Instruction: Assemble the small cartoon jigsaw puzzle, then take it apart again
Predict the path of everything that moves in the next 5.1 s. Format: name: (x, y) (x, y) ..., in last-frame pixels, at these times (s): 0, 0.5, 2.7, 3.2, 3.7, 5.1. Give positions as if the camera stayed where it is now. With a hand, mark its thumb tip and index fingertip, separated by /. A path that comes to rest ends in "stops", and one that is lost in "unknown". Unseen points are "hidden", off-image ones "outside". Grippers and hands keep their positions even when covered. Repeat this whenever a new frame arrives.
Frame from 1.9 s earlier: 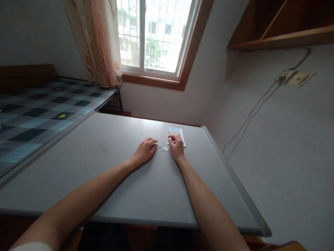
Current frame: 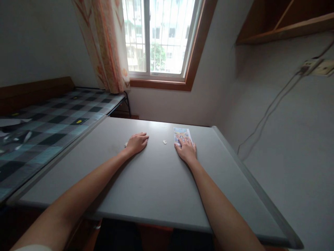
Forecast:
pile of small jigsaw pieces: (133, 142) (110, 138) stops
cartoon picture card: (183, 137) (183, 137) (116, 123) stops
left hand: (147, 140)/(150, 138) (127, 133)/(129, 133) unknown

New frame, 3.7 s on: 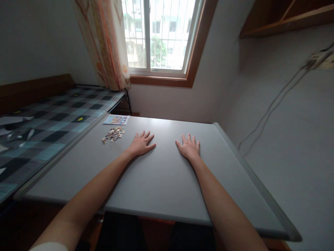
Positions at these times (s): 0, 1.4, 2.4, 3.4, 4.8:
pile of small jigsaw pieces: (114, 135) (114, 135) hidden (162, 133) (164, 134)

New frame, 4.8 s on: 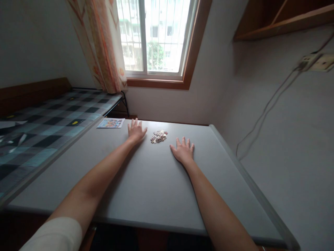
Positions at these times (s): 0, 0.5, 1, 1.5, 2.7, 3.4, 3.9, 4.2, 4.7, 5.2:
pile of small jigsaw pieces: (159, 137) (159, 137) (159, 137) (159, 137) (167, 135) (161, 135) stops
cartoon picture card: (111, 123) (129, 128) (126, 130) stops
left hand: (147, 128)/(141, 122) (130, 135)/(129, 131) (134, 141)/(133, 136) (137, 143)/(137, 138) (170, 137)/(169, 131) (155, 141)/(157, 134) (157, 144)/(161, 139) stops

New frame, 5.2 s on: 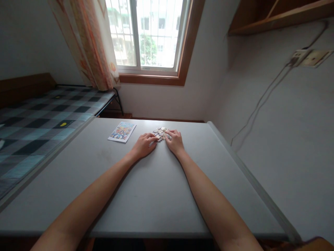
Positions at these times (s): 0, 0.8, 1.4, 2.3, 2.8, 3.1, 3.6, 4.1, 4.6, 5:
left hand: (156, 143)/(159, 140) (154, 141)/(156, 139) (152, 140)/(154, 135) (156, 143)/(159, 141) (156, 143)/(159, 141) (155, 143)/(158, 141) (154, 140)/(156, 138) stops
right hand: (166, 136)/(165, 133) (167, 135)/(166, 136) (158, 141)/(156, 136) (168, 135)/(167, 132) (161, 139)/(159, 139) (162, 139)/(160, 139) (166, 136)/(163, 133) (158, 142)/(157, 140) (165, 134)/(163, 134) (168, 134)/(167, 132)

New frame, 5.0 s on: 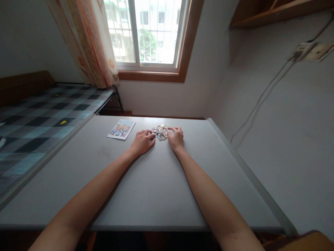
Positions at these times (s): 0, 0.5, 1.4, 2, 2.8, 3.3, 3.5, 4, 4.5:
left hand: (154, 140)/(156, 137) (154, 139)/(156, 137) (154, 139)/(156, 137) (154, 139)/(156, 138) (152, 138)/(153, 132) (151, 136)/(151, 131) (152, 137)/(152, 134) stops
right hand: (168, 131)/(167, 129) (168, 133)/(166, 132) (163, 135)/(160, 134) (167, 133)/(166, 130) (162, 136)/(160, 135) stops

